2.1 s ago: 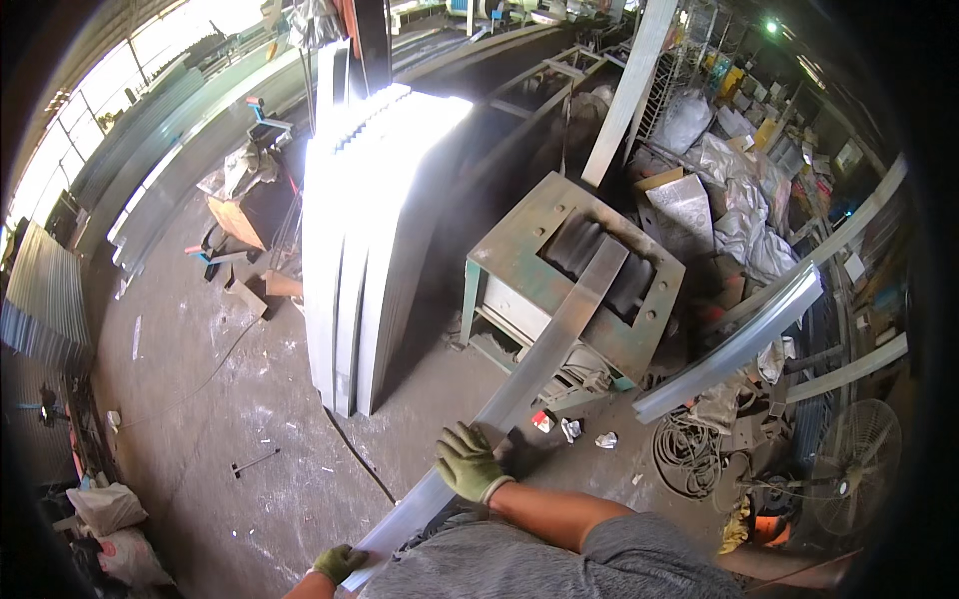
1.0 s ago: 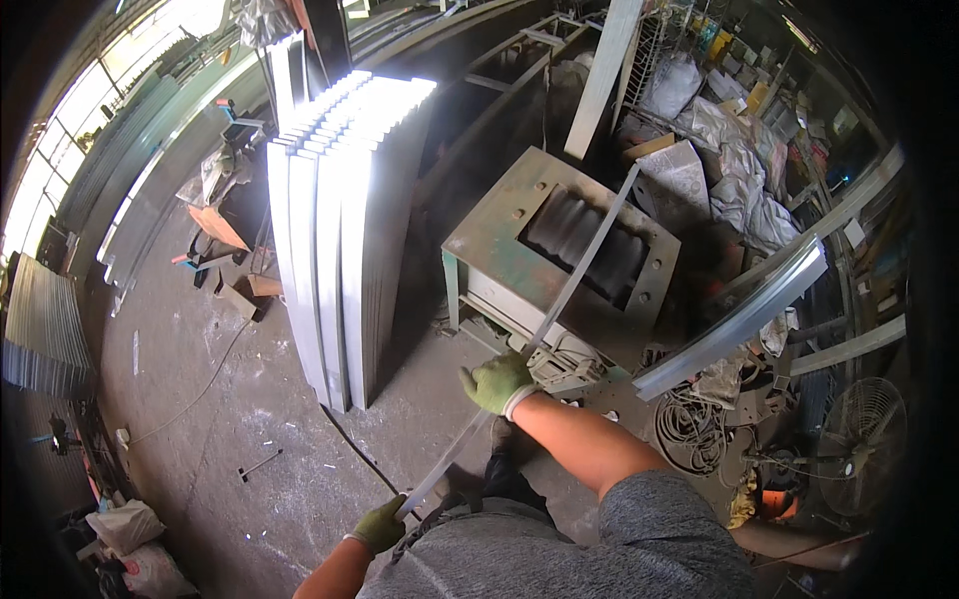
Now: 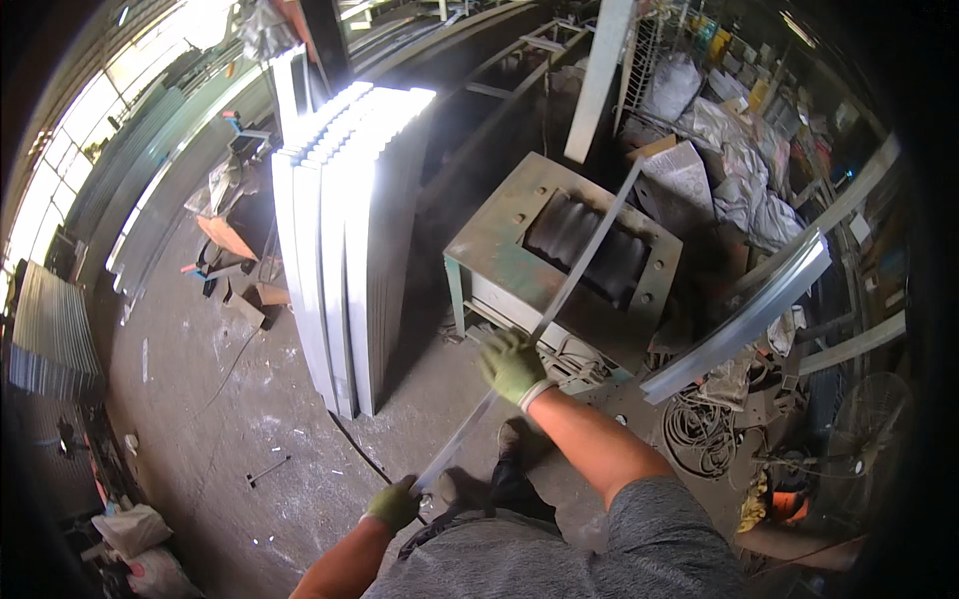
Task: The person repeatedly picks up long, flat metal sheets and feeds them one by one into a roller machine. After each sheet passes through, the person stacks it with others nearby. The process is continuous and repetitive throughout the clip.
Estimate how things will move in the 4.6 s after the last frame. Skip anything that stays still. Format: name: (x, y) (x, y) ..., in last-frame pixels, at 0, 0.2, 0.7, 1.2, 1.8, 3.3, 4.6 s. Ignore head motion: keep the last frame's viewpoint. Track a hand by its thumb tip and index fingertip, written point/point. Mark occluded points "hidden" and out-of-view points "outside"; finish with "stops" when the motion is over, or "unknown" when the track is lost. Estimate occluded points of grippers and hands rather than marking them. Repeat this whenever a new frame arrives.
long flat silver metal bar: (529, 344) (579, 262) (614, 197) (620, 200) (536, 356) (551, 336) (497, 413)
left hand: (420, 494)/(417, 482) (483, 409)/(478, 403) (552, 291)/(539, 292) (548, 314)/(536, 313) (410, 522)/(408, 513) (463, 442)/(453, 455) (359, 554)/(358, 558)
right hand: (479, 358)/(485, 347) (539, 355)/(545, 336) (611, 489)/(611, 491) (603, 422)/(605, 418) (522, 366)/(527, 346) (553, 273)/(557, 268) (433, 450)/(443, 427)

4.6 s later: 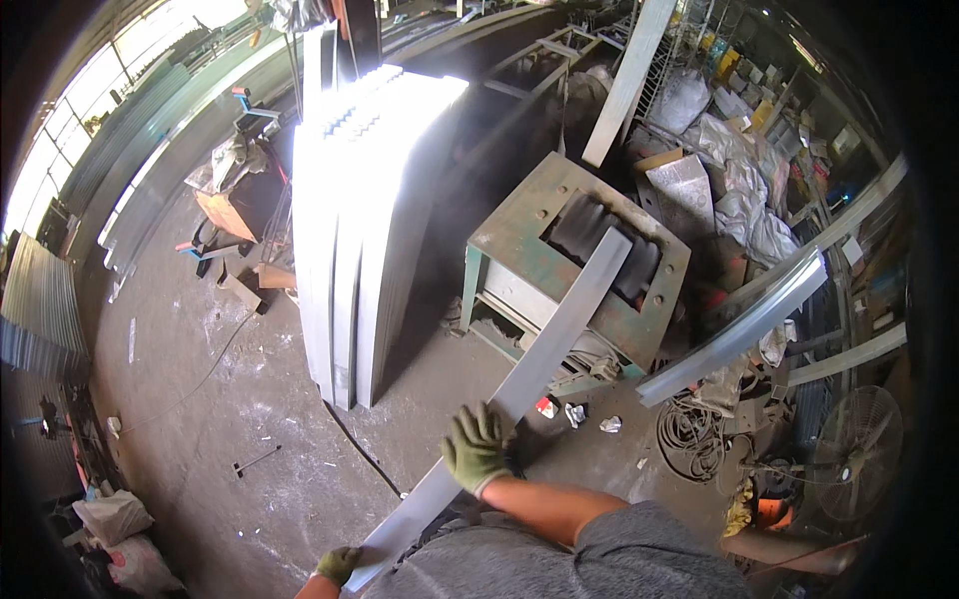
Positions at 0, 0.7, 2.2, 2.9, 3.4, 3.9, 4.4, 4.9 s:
long flat silver metal bar: (506, 407) (599, 267) (615, 254) (595, 275) (572, 301) (530, 372) (481, 415) (520, 381)
left hand: (357, 550)/(356, 554) (545, 345)/(522, 351) (566, 349)/(542, 360) (529, 382)/(501, 389) (451, 475)/(439, 468) (412, 522)/(394, 523) (350, 555)/(339, 556) (311, 478)/(304, 474)
right hand: (444, 442)/(455, 419) (568, 317)/(577, 295) (585, 270)/(585, 262) (553, 296)/(558, 281) (548, 288)/(557, 271) (502, 360)/(511, 338) (473, 409)/(493, 383) (555, 364)/(533, 352)

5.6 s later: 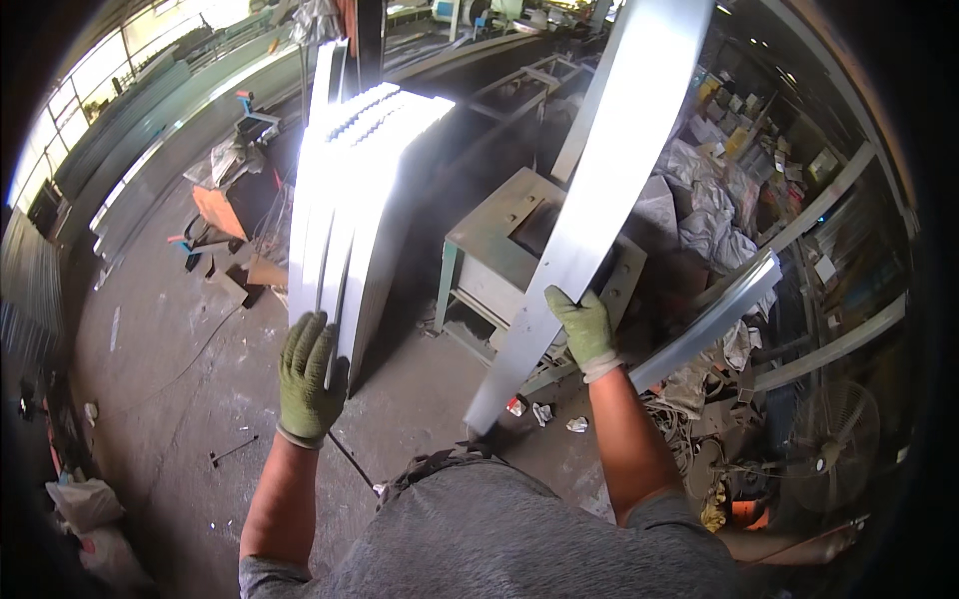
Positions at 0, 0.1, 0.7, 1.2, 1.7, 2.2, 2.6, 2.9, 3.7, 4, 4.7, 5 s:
long flat silver metal bar: (566, 270) (536, 246) (459, 368) (516, 339) (544, 297) (515, 340) (482, 397) (491, 384) (529, 311) (541, 297) (515, 335) (494, 369)
left hand: (336, 359)/(330, 326) (323, 349)/(315, 316) (310, 480)/(283, 436) (403, 465)/(394, 462) (455, 424)/(444, 420) (399, 490)/(394, 482) (361, 535)/(357, 521) (370, 523)/(363, 506) (418, 471)/(406, 465) (473, 389)/(457, 397) (417, 430)/(416, 442) (374, 471)/(376, 488)
right hand: (548, 292)/(548, 282) (526, 295)/(526, 284) (473, 368)/(460, 358) (516, 346)/(508, 333) (548, 296)/(545, 289) (503, 356)/(498, 351) (461, 415)/(459, 407) (470, 400)/(467, 395) (498, 347)/(491, 329) (522, 271)/(528, 274) (491, 319)/(501, 326) (456, 364)/(466, 369)

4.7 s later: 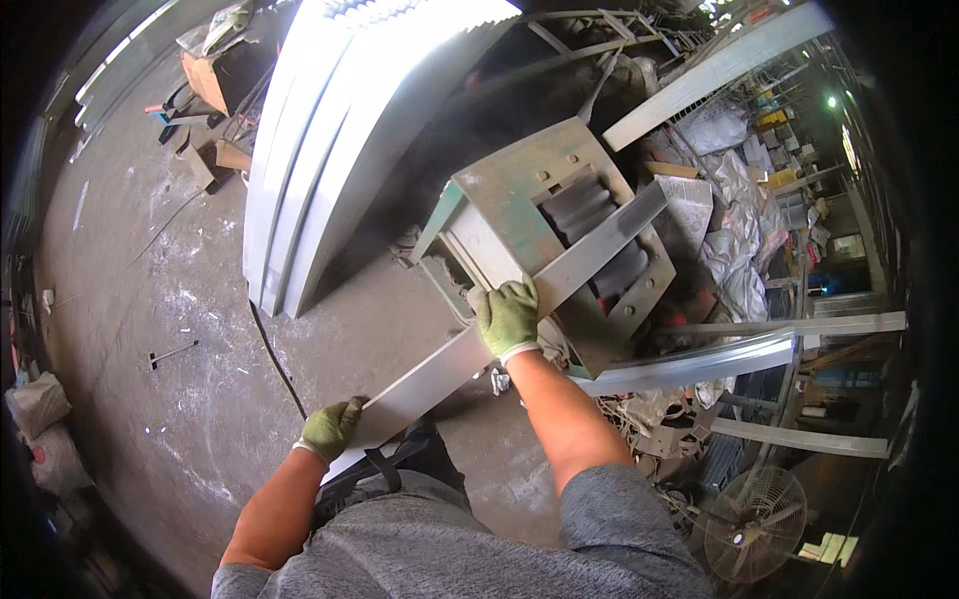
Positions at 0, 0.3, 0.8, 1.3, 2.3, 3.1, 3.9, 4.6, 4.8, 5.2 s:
long flat silver metal bar: (503, 322) (466, 352) (440, 368) (497, 326) (517, 296) (448, 362) (481, 332) (527, 298) (517, 307) (471, 352)
left hand: (359, 405)/(357, 412) (306, 433)/(306, 446) (258, 461)/(261, 474) (347, 417)/(340, 424) (393, 430)/(389, 398) (287, 486)/(290, 464) (316, 468)/(312, 445) (408, 392)/(383, 393) (390, 406)/(369, 410) (337, 444)/(328, 445)
right hand: (480, 294)/(489, 302) (422, 338)/(434, 343) (363, 390)/(373, 390) (471, 306)/(478, 314) (467, 282)/(485, 299) (341, 411)/(361, 417) (372, 392)/(387, 397) (486, 268)/(495, 287) (468, 283)/(477, 299) (405, 339)/(417, 354)

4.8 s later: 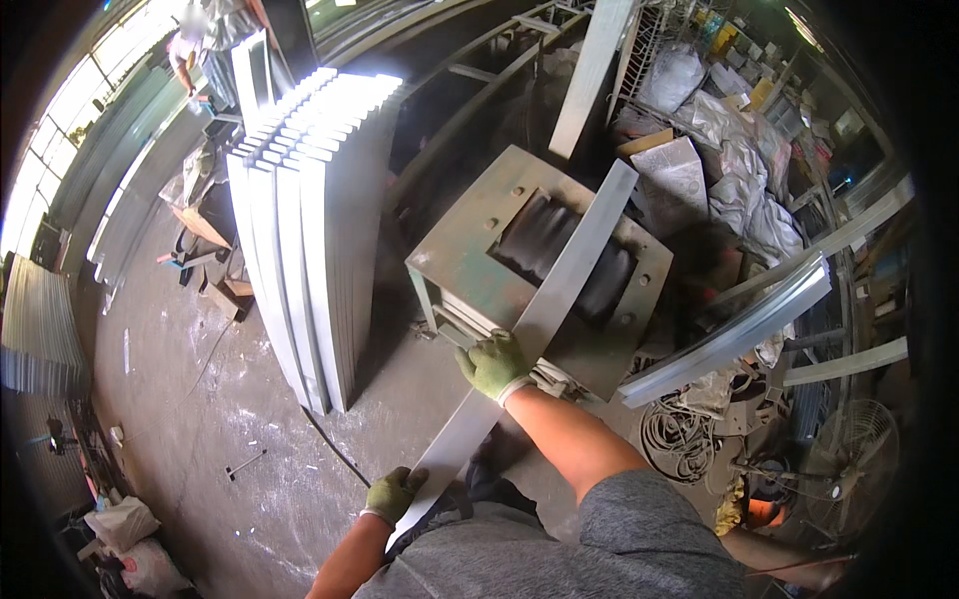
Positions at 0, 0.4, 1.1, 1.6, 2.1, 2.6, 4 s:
long flat silver metal bar: (517, 353) (486, 409) (467, 422) (474, 409) (442, 437) (479, 412) (431, 374)
left hand: (424, 474)/(412, 480) (391, 514)/(387, 516) (371, 530)/(366, 534) (365, 511)/(367, 520) (328, 529)/(334, 540) (336, 512)/(328, 509) (404, 420)/(362, 377)
right hand: (458, 349)/(476, 359) (420, 414)/(437, 423) (397, 446)/(415, 447) (410, 430)/(427, 433) (397, 452)/(395, 436) (572, 390)/(540, 354) (486, 332)/(468, 328)

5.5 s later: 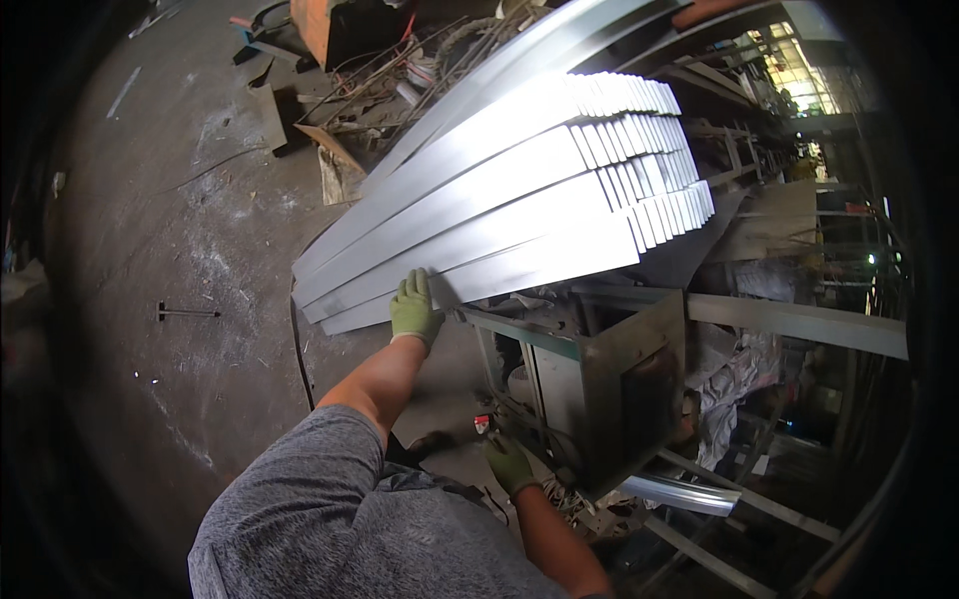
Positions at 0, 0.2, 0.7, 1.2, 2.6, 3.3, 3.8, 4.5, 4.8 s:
long flat silver metal bar: (479, 279) (479, 276) (493, 248) hidden hidden hidden hidden hidden hidden
long flat silver metal bar: hidden hidden hidden hidden (657, 478) (654, 493) (636, 534) (554, 468) (556, 438)
left hand: (442, 314)/(421, 270) (457, 326)/(446, 299) (471, 328)/(471, 283) (353, 415)/(341, 406) (409, 449)/(395, 447) (408, 457)/(392, 451) (418, 467)/(410, 443) (392, 496)/(394, 481) (372, 512)/(369, 487)
right hand: (480, 442)/(482, 436) (490, 461)/(492, 457) (491, 473)/(492, 464) (499, 503)/(496, 500) (667, 471)/(667, 489) (660, 483)/(665, 493) (638, 532)/(649, 529) (610, 469)/(594, 441) (577, 428)/(556, 410)

